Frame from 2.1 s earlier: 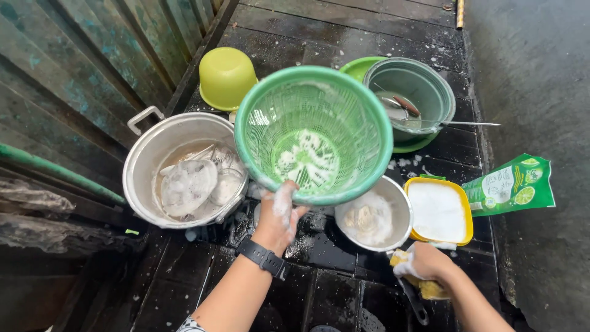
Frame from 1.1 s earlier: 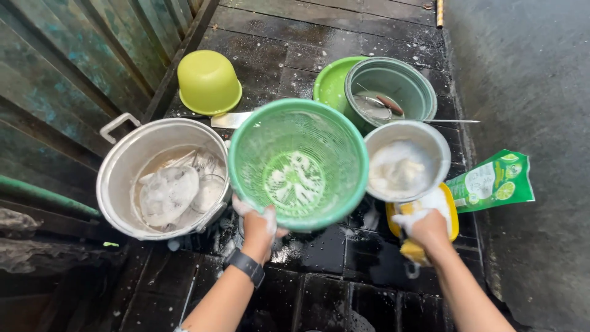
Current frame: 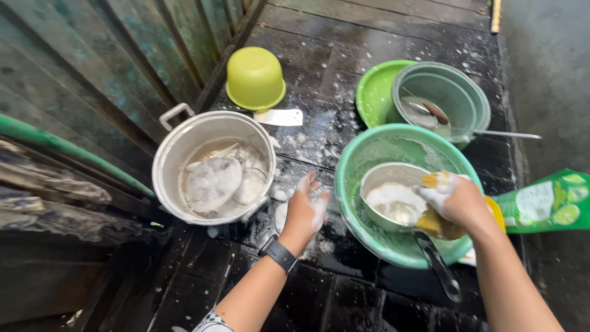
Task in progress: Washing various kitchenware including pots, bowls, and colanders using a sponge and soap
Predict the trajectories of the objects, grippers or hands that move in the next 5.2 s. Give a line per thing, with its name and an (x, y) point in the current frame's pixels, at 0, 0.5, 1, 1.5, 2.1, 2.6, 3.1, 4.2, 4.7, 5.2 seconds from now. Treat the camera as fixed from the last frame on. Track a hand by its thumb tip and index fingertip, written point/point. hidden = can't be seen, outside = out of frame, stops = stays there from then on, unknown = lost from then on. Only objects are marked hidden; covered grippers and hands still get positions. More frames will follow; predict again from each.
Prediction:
yellow sponge: (435, 208) (489, 217) hidden hidden hidden hidden hidden hidden hidden hidden
steel cleaver with black handle: (275, 117) (275, 117) (275, 117) (275, 117) (260, 82) (255, 13) (189, 6) (187, 11) hidden hidden
lime-yellow plastic bowl: (255, 78) (255, 78) (255, 78) (255, 78) (255, 78) (255, 78) (255, 78) (275, 109) (322, 128) (317, 143)
left hand: (327, 194)/(312, 175) (287, 146)/(279, 131) (264, 82)/(264, 75) (223, 121)/(218, 111) (226, 128)/(220, 116) (280, 119)/(255, 84) (211, 107)/(201, 113) (231, 115)/(223, 129) (271, 118)/(271, 118) (288, 126)/(287, 142)
right hand: (416, 192)/(430, 195) (480, 209)/(506, 220) (384, 121)/(391, 107) (283, 117)/(285, 111) (283, 138)/(289, 127) (323, 78)/(312, 82) (320, 12)/(322, 15) (286, 80)/(282, 93) (314, 159)/(314, 156) (479, 215)/(490, 215)

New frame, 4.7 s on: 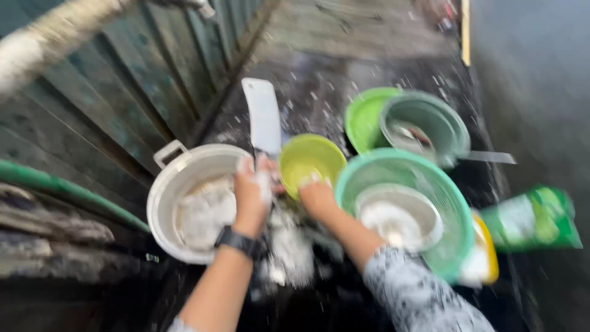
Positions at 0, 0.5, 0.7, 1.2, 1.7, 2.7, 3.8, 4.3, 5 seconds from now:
yellow sponge: hidden hidden hidden hidden (478, 214) (364, 117) (289, 197) (361, 158) (391, 162)
steel cleaver with black handle: (264, 124) (299, 140) (310, 143) (311, 137) (319, 151) (316, 149) (251, 142) (229, 200) (210, 242)
lime-yellow plastic bowl: (312, 164) (308, 181) (308, 181) (308, 181) (308, 181) (308, 181) (308, 181) (308, 181) (303, 174)
left hand: (264, 158)/(263, 158) (282, 169)/(281, 183) (293, 174)/(299, 183) (296, 172)/(302, 175) (308, 182)/(309, 190) (311, 192)/(302, 163) (261, 166)/(218, 154) (216, 218)/(206, 210) (301, 198)/(302, 203)
right hand: (304, 194)/(304, 191) (464, 245)/(474, 244) (438, 246)/(468, 236) (448, 248)/(451, 252) (466, 211)/(485, 201) (357, 141)/(352, 126) (283, 195)/(274, 185) (366, 155)/(361, 148) (420, 142)/(384, 133)

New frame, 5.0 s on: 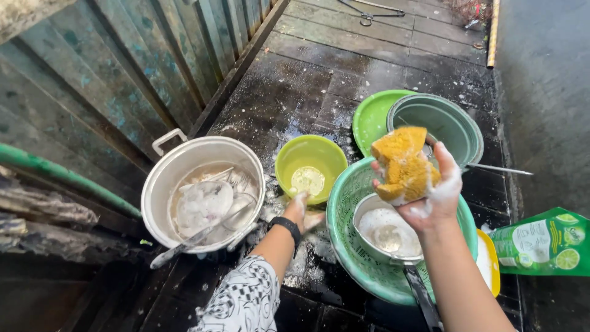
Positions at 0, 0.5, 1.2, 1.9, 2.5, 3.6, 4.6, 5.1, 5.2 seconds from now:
yellow sponge: (403, 166) (362, 127) (321, 140) (273, 177) (296, 158) (327, 208) (281, 192) (271, 141) (264, 193)
lime-yellow plastic bowl: (311, 169) (325, 130) (301, 183) (295, 178) (293, 144) (240, 208) (176, 228) (275, 230) (268, 208)
left hand: (308, 193)/(309, 198) (313, 168)/(294, 151) (283, 214)/(245, 165) (280, 204)/(277, 177) (278, 186)/(269, 157) (231, 194)/(257, 175) (142, 182)/(186, 161) (240, 184)/(256, 190) (215, 181)/(243, 173)
right hand: (438, 147)/(398, 134) (352, 118)/(351, 98) (332, 149)/(329, 141) (273, 182)/(269, 172) (313, 185)/(286, 141) (322, 169)/(288, 149) (252, 190)/(267, 172) (264, 177)/(261, 156) (270, 235)/(241, 208)

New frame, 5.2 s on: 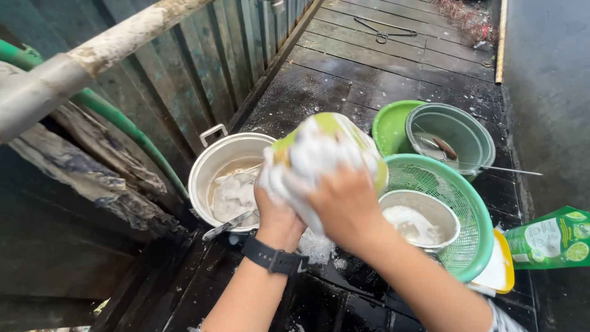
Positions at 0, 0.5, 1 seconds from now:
yellow sponge: (313, 161) (394, 185) hidden
lime-yellow plastic bowl: (327, 161) (251, 143) (255, 172)
left hand: (270, 153)/(292, 149) (203, 160)/(222, 147) (236, 175)/(231, 177)
right hand: (317, 197)/(294, 173) (388, 184)/(389, 163) unknown

